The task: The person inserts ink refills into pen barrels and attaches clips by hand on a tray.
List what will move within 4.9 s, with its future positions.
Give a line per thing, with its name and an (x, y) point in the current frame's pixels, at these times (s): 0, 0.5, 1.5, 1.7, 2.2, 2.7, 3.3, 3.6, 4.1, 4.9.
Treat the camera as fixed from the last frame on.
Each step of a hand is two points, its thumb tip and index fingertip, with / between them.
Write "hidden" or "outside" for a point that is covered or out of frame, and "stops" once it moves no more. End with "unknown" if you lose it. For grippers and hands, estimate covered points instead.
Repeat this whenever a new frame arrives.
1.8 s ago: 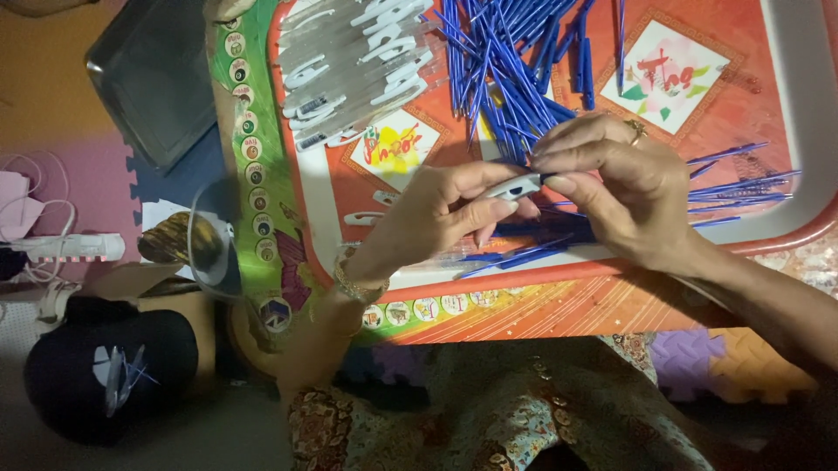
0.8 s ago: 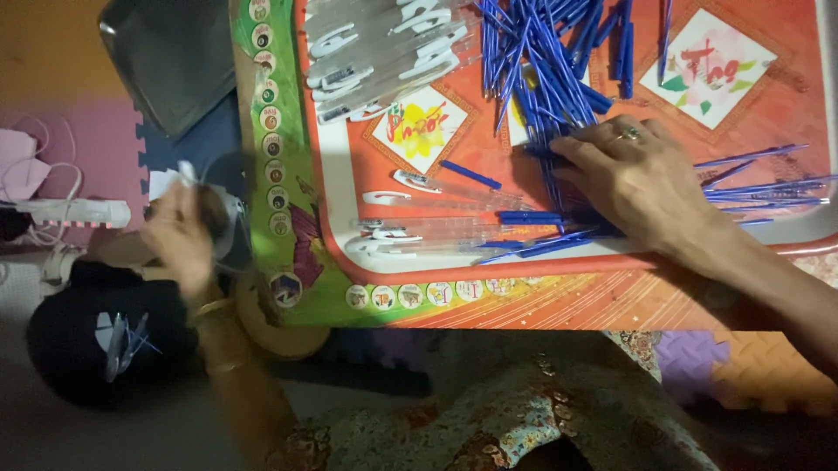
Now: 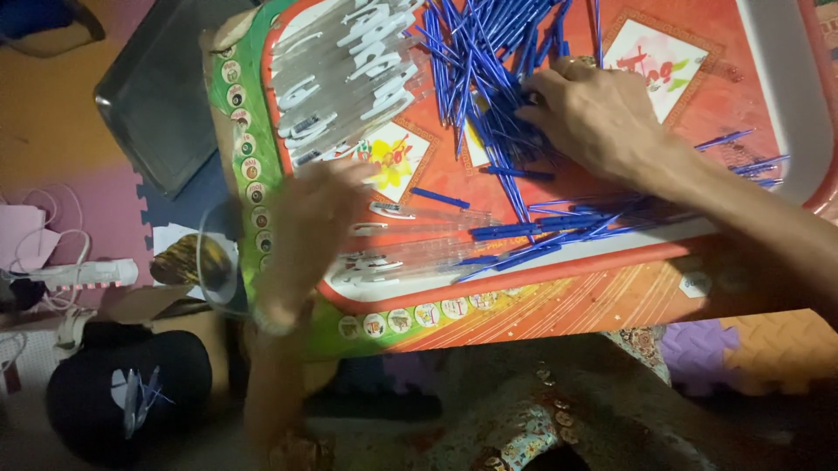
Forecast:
clear pen barrel with white clip: (416, 215) (416, 215) (416, 215) (416, 215) (416, 215) (416, 215) (416, 215) (416, 215) (445, 211) (523, 117)
thin blue ink refill: hidden hidden outside outside outside outside (723, 17) (687, 24) (688, 29) (792, 38)
dark blue pen plunger: (440, 198) (434, 206) hidden hidden hidden hidden hidden (462, 182) (453, 159) hidden
small metal spring: hidden hidden hidden hidden (666, 56) (676, 54) (646, 67) (621, 72) (613, 88) (618, 94)
left hand: (351, 183)/(363, 174) (407, 219)/(407, 203) (744, 60)/(742, 65) (664, 81)/(667, 80) (649, 70)/(662, 45) (666, 70)/(679, 42) (579, 108)/(580, 75) (453, 189)/(439, 190) (434, 208)/(429, 204) (567, 114)/(580, 77)
right hand: (523, 108)/(534, 88) (560, 96)/(562, 87) outside outside outside outside (693, 14)/(674, 41) (667, 24)/(654, 38) (655, 38)/(651, 45) (738, 43)/(709, 44)

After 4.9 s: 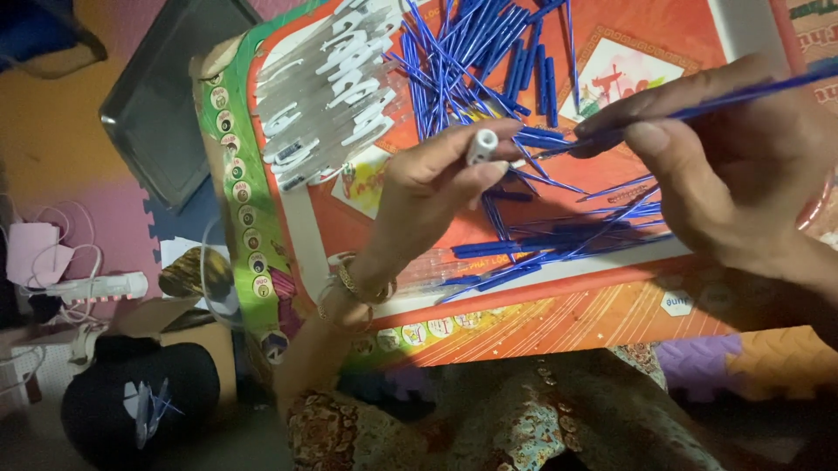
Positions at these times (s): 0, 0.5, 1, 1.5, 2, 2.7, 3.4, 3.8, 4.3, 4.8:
clear pen barrel with white clip: (479, 152) (493, 175) (429, 165) (433, 159) (436, 153) (441, 181) (450, 183) (454, 191) (449, 187) (455, 179)
thin blue ink refill: (687, 113) (574, 130) hidden hidden hidden hidden hidden hidden hidden hidden
dark blue pen plunger: hidden hidden hidden hidden hidden (517, 176) (510, 156) (508, 156) (494, 156) (495, 154)
left hand: (497, 169)/(510, 130) (516, 196)/(522, 175) (435, 172)/(441, 140) (434, 164)/(444, 127) (434, 163)/(447, 124) (480, 197)/(477, 175) (476, 195)/(479, 161) (476, 203)/(481, 160) (475, 198)/(476, 157) (471, 193)/(474, 153)
right hand: (635, 118)/(618, 110) (520, 163)/(513, 148) (545, 147)/(542, 131) (631, 152)/(585, 106) (601, 125)/(600, 98) (558, 187)/(551, 159) (531, 151)/(531, 141) (526, 152)/(528, 146) (501, 160)/(495, 142) (499, 163)/(498, 148)

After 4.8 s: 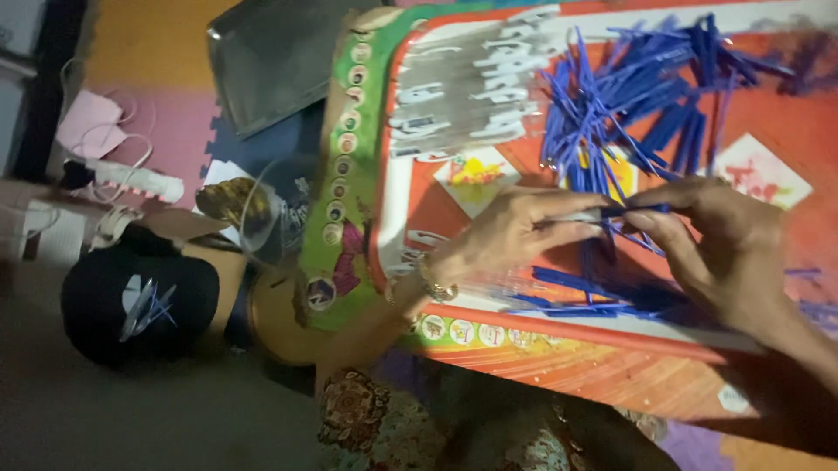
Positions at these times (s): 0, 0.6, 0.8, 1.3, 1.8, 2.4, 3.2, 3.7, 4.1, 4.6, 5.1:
clear pen barrel with white clip: (574, 217) (573, 204) (574, 206) (582, 215) (580, 201) (580, 212) (575, 183) (181, 124) (254, 200) hidden hidden
dark blue pen plunger: (634, 209) (623, 195) (622, 198) (619, 206) (620, 206) (621, 206) (352, 138) (164, 91) hidden hidden hidden
left hand: (589, 235)/(609, 201) (594, 225)/(607, 199) (591, 224)/(603, 196) (595, 234)/(613, 211) (590, 218)/(604, 190) (592, 231)/(610, 210) (566, 197)/(594, 159) (201, 140)/(218, 134) (251, 201)/(252, 193) (321, 142)/(320, 120) (564, 226)/(574, 199)
right hand: (635, 219)/(637, 205) (635, 206)/(646, 182) (611, 220)/(611, 189) (628, 208)/(630, 205) (617, 223)/(618, 186) (637, 203)/(646, 195) (657, 198)/(658, 181) unknown

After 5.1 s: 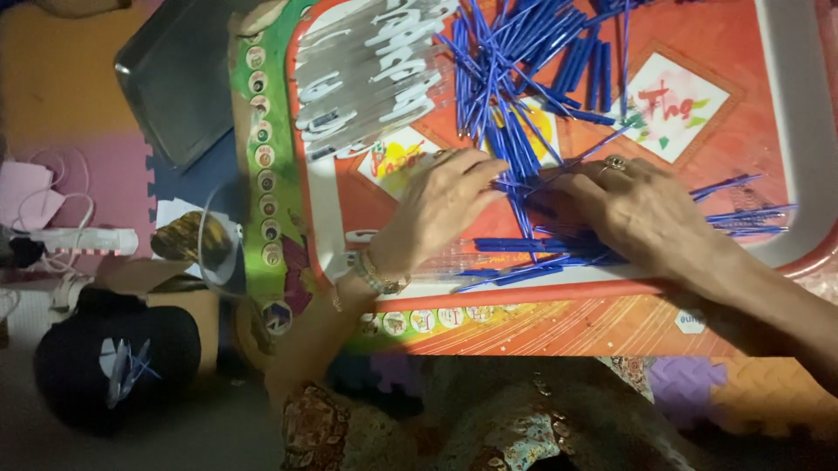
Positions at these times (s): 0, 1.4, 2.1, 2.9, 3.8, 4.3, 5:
thin blue ink refill: hidden (547, 201) (633, 149) (638, 153) (537, 135) (494, 105) (577, 146)
dark blue pen plunger: hidden hidden hidden hidden hidden (689, 38) (568, 139)
small metal spring: hidden (498, 194) (525, 193) (536, 192) hidden hidden (508, 180)
left hand: (502, 192)/(504, 163) (478, 197)/(493, 179) (510, 198)/(521, 186) (521, 198)/(539, 180) (530, 194)/(528, 179) (500, 154)/(500, 145) (494, 167)/(494, 154)
right hand: (584, 214)/(559, 176) (602, 224)/(559, 191) (596, 177)/(599, 168) (595, 174)/(598, 164) (705, 34)/(712, 45) (676, 51)/(695, 36) (535, 161)/(531, 184)

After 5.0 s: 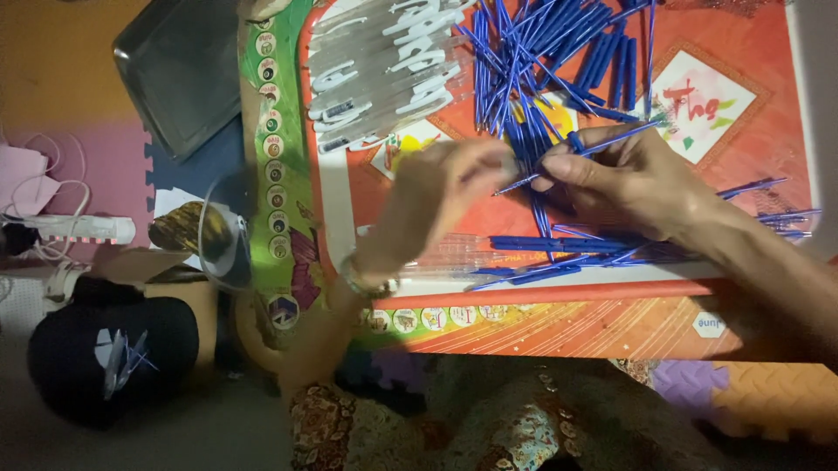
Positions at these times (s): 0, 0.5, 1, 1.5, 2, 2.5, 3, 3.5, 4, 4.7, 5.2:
thin blue ink refill: (587, 152) (592, 144) (593, 138) (597, 127) (609, 120) (617, 120) (618, 125) (662, 95) (657, 92) (653, 82) (648, 123)
dark blue pen plunger: (577, 144) (592, 130) (592, 123) (598, 112) (613, 107) (619, 107) (596, 119) (653, 86) (650, 82) (648, 73) (643, 115)
clear pen barrel with white clip: hidden hidden (424, 127) (427, 144) (468, 154) (471, 154) (499, 164) (489, 149) (484, 152) (471, 175) (448, 199)
small metal spring: (515, 184) (521, 177) (518, 171) (522, 156) (523, 142) (525, 141) (522, 150) (519, 158) hidden hidden hidden
left hand: (500, 170)/(501, 156) (409, 122)/(404, 115) (432, 140)/(412, 125) (428, 144)/(417, 144) (475, 168)/(469, 148) (476, 169)/(472, 147) (498, 180)/(490, 159) (494, 170)/(496, 131) (493, 165)/(496, 138) (487, 191)/(485, 167) (463, 211)/(458, 197)
right hand: (544, 166)/(538, 189) (568, 150)/(554, 179) (563, 143)/(559, 178) (568, 128)/(562, 148) (577, 123)/(573, 137) (575, 121)/(573, 136) (555, 137)/(558, 142) (600, 102)/(596, 121) (594, 100)/(591, 121) (598, 87)/(598, 105) (591, 132)/(588, 144)

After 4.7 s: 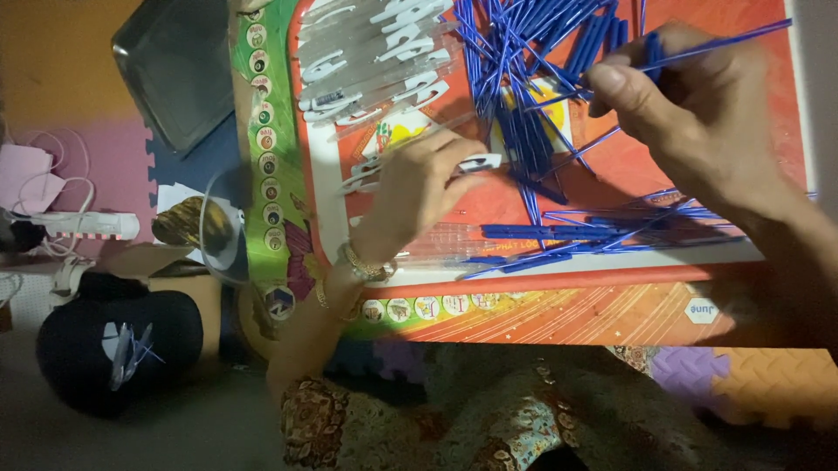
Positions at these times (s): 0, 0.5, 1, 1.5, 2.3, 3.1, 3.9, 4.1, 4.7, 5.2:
thin blue ink refill: (657, 64) (652, 108) (603, 152) (588, 146) (649, 105) (560, 98) hidden hidden hidden hidden
dark blue pen plunger: (652, 55) (647, 99) (592, 147) (559, 150) (649, 92) (646, 81) (565, 146) (561, 157) (596, 140) (594, 155)
clear pen barrel with white clip: (471, 165) (449, 191) (464, 177) (496, 183) (489, 162) (504, 145) (512, 156) (515, 164) (525, 162) (536, 170)
left hand: (488, 182)/(485, 157) (464, 202)/(459, 188) (501, 202)/(484, 173) (522, 203)/(508, 163) (511, 176)/(515, 138) (507, 152)/(523, 127) (531, 179)/(541, 136) (533, 184)/(541, 143) (538, 186)/(548, 137) (548, 195)/(563, 153)
right hand: (599, 70)/(600, 90) (592, 118)/(590, 131) (549, 172)/(544, 166) (530, 169)/(528, 188) (600, 107)/(596, 128) (633, 117)/(578, 90) (593, 159)/(581, 130) (588, 164)/(572, 144) (619, 134)/(621, 116) (606, 164)/(602, 142)

